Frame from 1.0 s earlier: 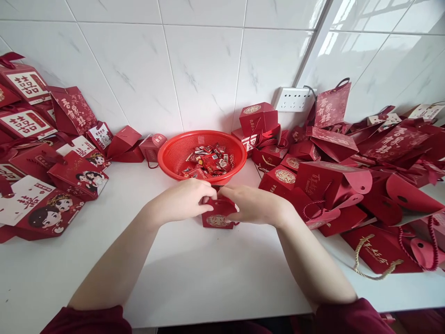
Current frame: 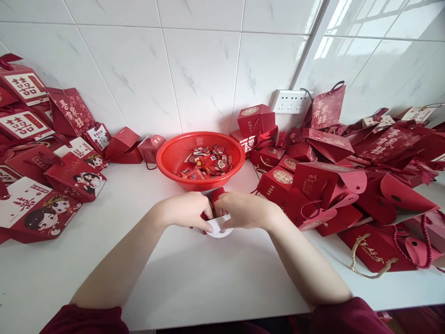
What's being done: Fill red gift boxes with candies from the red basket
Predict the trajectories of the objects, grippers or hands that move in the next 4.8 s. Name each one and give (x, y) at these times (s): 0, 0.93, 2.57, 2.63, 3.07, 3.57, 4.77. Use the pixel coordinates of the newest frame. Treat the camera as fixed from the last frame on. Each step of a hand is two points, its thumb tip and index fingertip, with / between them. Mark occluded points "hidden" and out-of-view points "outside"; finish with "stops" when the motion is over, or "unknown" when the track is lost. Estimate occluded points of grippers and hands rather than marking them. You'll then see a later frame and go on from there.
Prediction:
red gift box with cord handle and white interior: (218, 215) (219, 209) (209, 222) (210, 224) (220, 228) (221, 228) (206, 218)
left hand: (211, 230)/(208, 230) (210, 223)/(202, 225) (198, 208)/(199, 201) (199, 209)/(198, 202) (208, 212)/(202, 223) (208, 210)/(201, 217) (202, 180)/(189, 192)
right hand: (224, 227)/(224, 224) (219, 202)/(217, 208) (235, 224)/(233, 234) (237, 227)/(234, 236) (242, 217)/(229, 216) (230, 209)/(235, 212) (224, 189)/(228, 195)

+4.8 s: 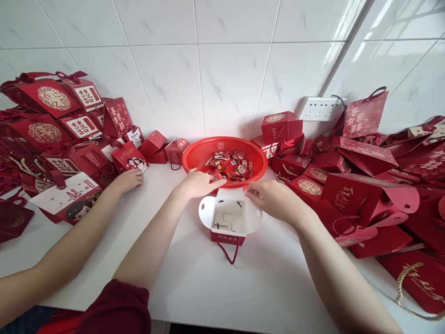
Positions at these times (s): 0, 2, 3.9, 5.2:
right hand: (249, 192)/(253, 198) (233, 179)/(238, 189) stops

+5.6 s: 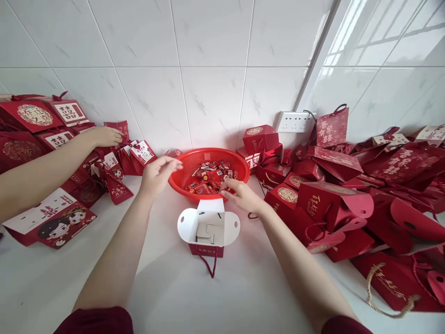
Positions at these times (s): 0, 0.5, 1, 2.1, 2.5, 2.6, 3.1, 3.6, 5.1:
red gift box with cord handle and white interior: (209, 232) (212, 230) (212, 237) stops
red candy packet with white emblem: hidden hidden hidden hidden (212, 178) (211, 179) (213, 202) (213, 219) (219, 241)
red gift box with gold lettering and rounded flaps: (328, 206) (319, 203) (317, 200) (322, 202) stops
left hand: (177, 164)/(180, 165) (227, 263)/(210, 254) (226, 249)/(218, 246) (199, 198)/(195, 198) (198, 193)/(197, 190) (194, 184)/(195, 186) (205, 207)/(197, 218) (211, 222)/(212, 222) (197, 198)/(200, 187)
right hand: (222, 191)/(222, 194) (318, 189)/(320, 173) (313, 192)/(315, 177) (219, 187)/(221, 184) (216, 182)/(208, 176) (215, 184)/(205, 180) (219, 219)/(207, 192) (214, 234)/(202, 215) (219, 220)/(210, 220)

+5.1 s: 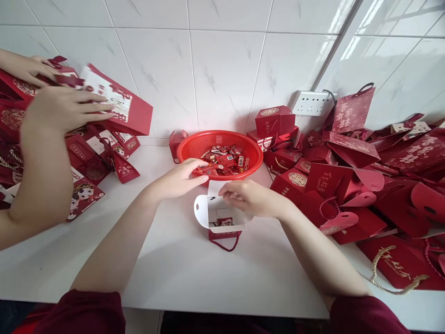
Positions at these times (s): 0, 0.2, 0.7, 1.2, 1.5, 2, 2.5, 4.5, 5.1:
small red box with round gold emblem: (178, 143) (178, 143) (178, 143) (178, 143) (176, 144) (174, 145) (142, 142) (133, 126) (133, 126)
left hand: (208, 175)/(210, 165) (208, 176)/(207, 179) (208, 179)/(204, 181) (170, 144)/(173, 142) (183, 133)/(180, 129) (176, 141)/(171, 137) (151, 142)/(145, 135) unknown
right hand: (231, 198)/(222, 197) (235, 180)/(227, 179) (224, 178)/(226, 177) (225, 168)/(225, 168) (232, 160)/(234, 160) (234, 156)/(232, 154) (236, 154)/(235, 154) (270, 193)/(260, 186) (261, 193)/(253, 185)

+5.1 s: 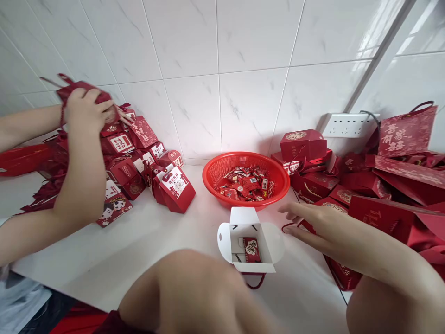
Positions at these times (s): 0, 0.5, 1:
left hand: outside/(253, 296) (237, 196)/(236, 195) (241, 205)/(235, 197)
right hand: (289, 227)/(279, 216) (292, 222)/(285, 216) (287, 217)/(279, 210)

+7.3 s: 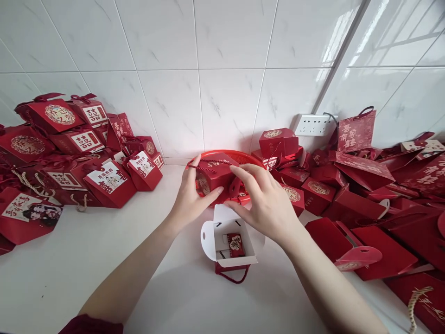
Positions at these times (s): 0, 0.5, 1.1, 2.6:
red gift box with gold lettering and rounded flaps: (221, 180) (224, 184) (221, 181) (229, 202)
left hand: (220, 188)/(202, 156) (210, 180)/(200, 160) (204, 182)/(199, 192) (202, 189)/(202, 201)
right hand: (230, 198)/(233, 171) (240, 196)/(235, 193) (249, 176)/(255, 179) (234, 194)/(234, 177)

